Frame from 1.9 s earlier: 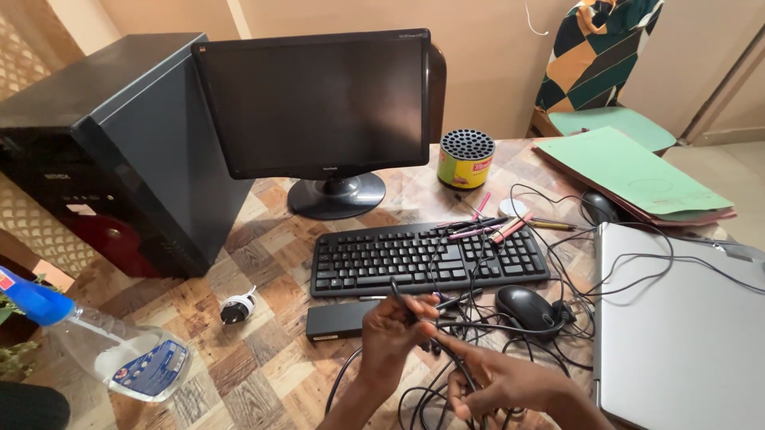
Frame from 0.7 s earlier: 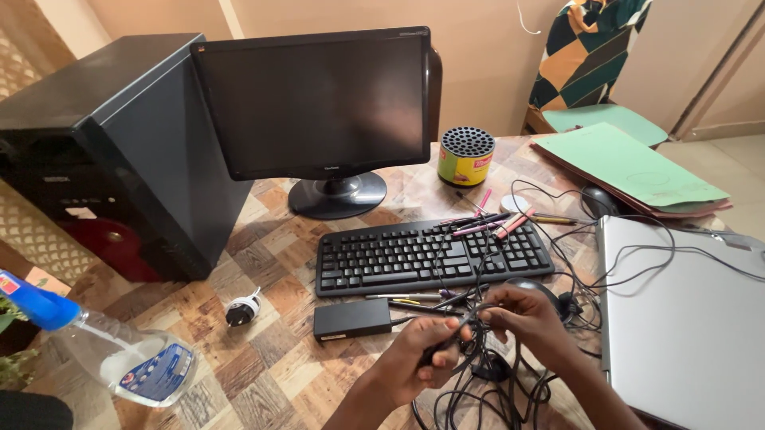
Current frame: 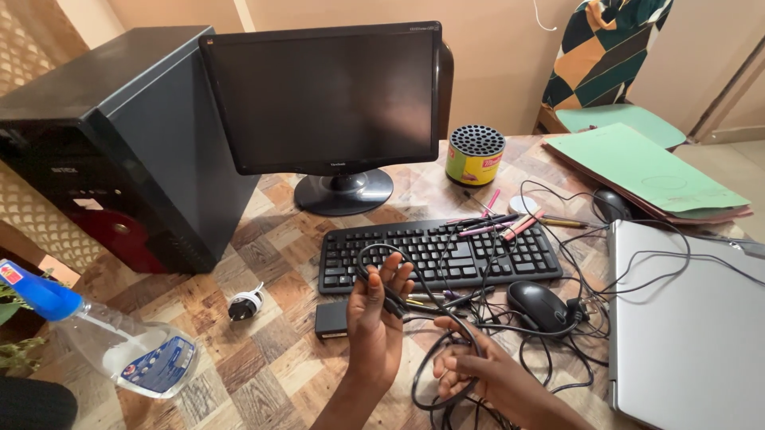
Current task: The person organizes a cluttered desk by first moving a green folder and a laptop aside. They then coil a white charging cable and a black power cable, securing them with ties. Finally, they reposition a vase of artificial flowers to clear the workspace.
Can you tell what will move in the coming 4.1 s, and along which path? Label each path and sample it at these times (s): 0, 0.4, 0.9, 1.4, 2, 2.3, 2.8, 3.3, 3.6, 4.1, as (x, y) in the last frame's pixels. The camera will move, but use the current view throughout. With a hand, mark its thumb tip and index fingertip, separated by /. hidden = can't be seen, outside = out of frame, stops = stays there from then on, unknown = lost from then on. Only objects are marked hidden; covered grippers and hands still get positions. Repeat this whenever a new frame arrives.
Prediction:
black power cable with plug: (421, 313) (416, 305) (426, 315) (470, 337) (463, 342) (462, 335) (469, 335) (470, 332) (473, 323) (462, 317)
left hand: (374, 281)/(379, 273) (352, 268)/(364, 260) (439, 301)/(430, 309) (467, 330)/(457, 352) (442, 324)/(463, 340) (443, 313)/(464, 329) (450, 317)/(478, 332) (449, 320)/(473, 331) (443, 313)/(463, 318) (427, 306)/(447, 307)
right hand: (451, 356)/(439, 326) (450, 350)/(437, 350) (460, 354)/(449, 344) (471, 347)/(476, 297) (484, 318)/(470, 313) (491, 309)/(467, 319) (493, 302)/(481, 324) (490, 301)/(480, 325) (497, 305)/(473, 302) (483, 313)/(466, 309)

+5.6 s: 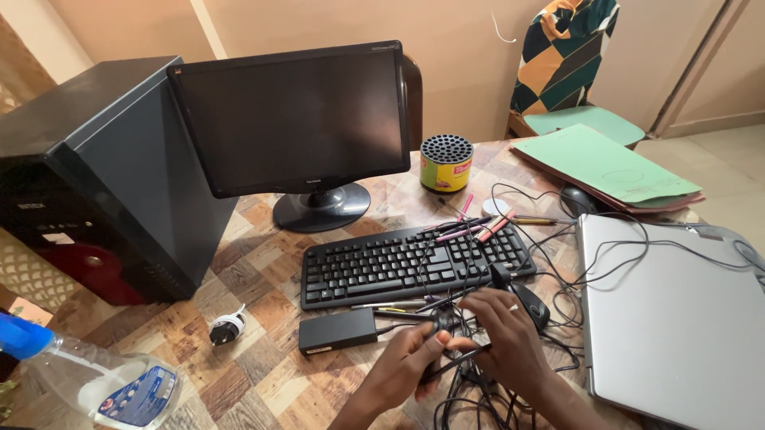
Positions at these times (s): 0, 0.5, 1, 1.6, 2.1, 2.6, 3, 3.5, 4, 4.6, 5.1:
black power cable with plug: (447, 344) (449, 346) (423, 324) (385, 296) (381, 303) (418, 321) (441, 362) (456, 354) (465, 344) (453, 343) (443, 329)
left hand: (445, 331)/(445, 352) (459, 377)/(454, 367) (400, 313)/(410, 323) (340, 283)/(353, 290) (388, 294)/(390, 289) (437, 321)/(435, 327) (433, 324)/(445, 367) (437, 329)/(453, 365) (456, 363)/(454, 322) (448, 355)/(449, 316) (430, 337)/(430, 304)
right hand: (451, 345)/(461, 304) (447, 353)/(466, 295) (455, 337)/(461, 292) (476, 310)/(455, 278) (454, 351)/(426, 333) (435, 365)/(438, 346) (436, 378)/(442, 333) (447, 341)/(458, 315) (480, 296)/(484, 285) (463, 300)/(453, 311) (451, 327)/(448, 318)

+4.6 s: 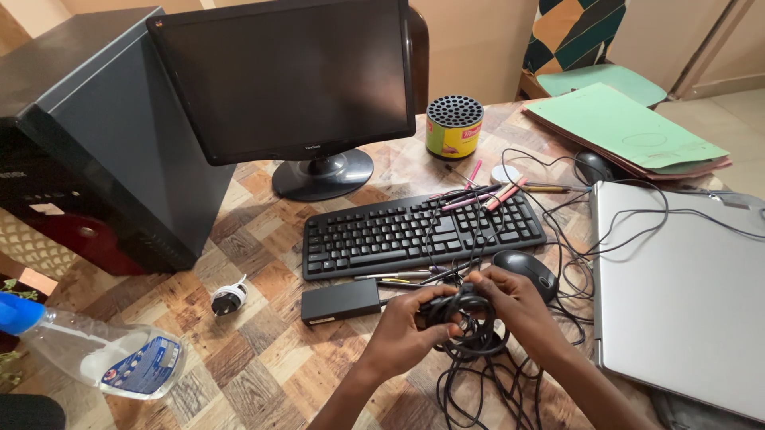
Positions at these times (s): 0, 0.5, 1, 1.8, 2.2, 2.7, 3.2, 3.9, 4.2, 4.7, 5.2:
black power cable with plug: (464, 320) (453, 306) (454, 304) (453, 299) (455, 305) (454, 303) (436, 299) (448, 299) (450, 298) (451, 294) (445, 291)
left hand: (460, 332)/(461, 293) (442, 315)/(441, 281) (451, 312)/(448, 280) (446, 317)/(445, 277) (448, 322)/(449, 287) (443, 310)/(444, 278) (426, 304)/(430, 278) (444, 310)/(444, 280) (438, 311)/(440, 276) (431, 304)/(430, 272) (433, 306)/(430, 275)
right hand: (475, 277)/(464, 288) (463, 304)/(459, 295) (477, 298)/(467, 292) (480, 301)/(465, 284) (482, 309)/(469, 293) (467, 318)/(458, 287) (447, 321)/(465, 287) (462, 312)/(480, 283) (469, 310)/(486, 276) (478, 302)/(490, 264) (465, 303)/(467, 257)

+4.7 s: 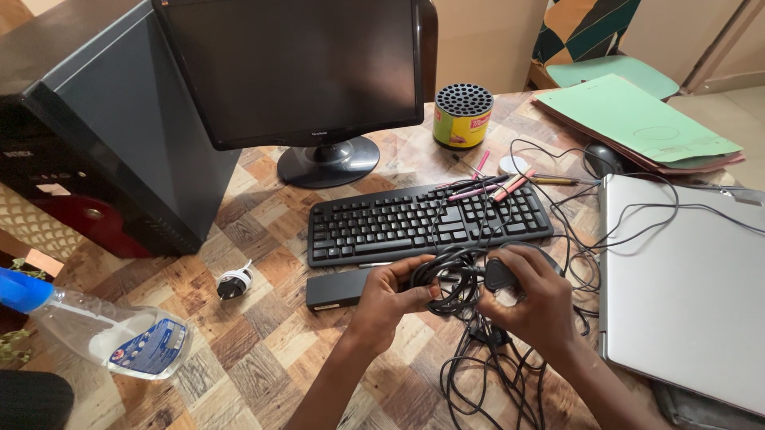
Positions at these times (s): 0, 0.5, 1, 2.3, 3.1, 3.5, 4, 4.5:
black power cable with plug: (457, 282) (450, 279) (453, 282) (337, 250) (245, 230) (225, 240) (231, 235) (231, 235)
charger plug with coiled white cable: (234, 283) (234, 283) (234, 283) (234, 283) (208, 272) (198, 267) stops
left hand: (435, 292)/(436, 260) (438, 294)/(435, 263) (443, 286)/(439, 264) (329, 240)/(324, 224) (213, 279)/(199, 265) (227, 275)/(190, 265) (227, 237)/(205, 228) (367, 240)/(355, 219)
right hand: (483, 291)/(497, 252) (470, 291)/(473, 246) (471, 300)/(472, 249) (376, 247)/(367, 219) (266, 216)/(274, 209) (243, 232)/(262, 238) (277, 224)/(284, 214) (418, 211)/(418, 203)

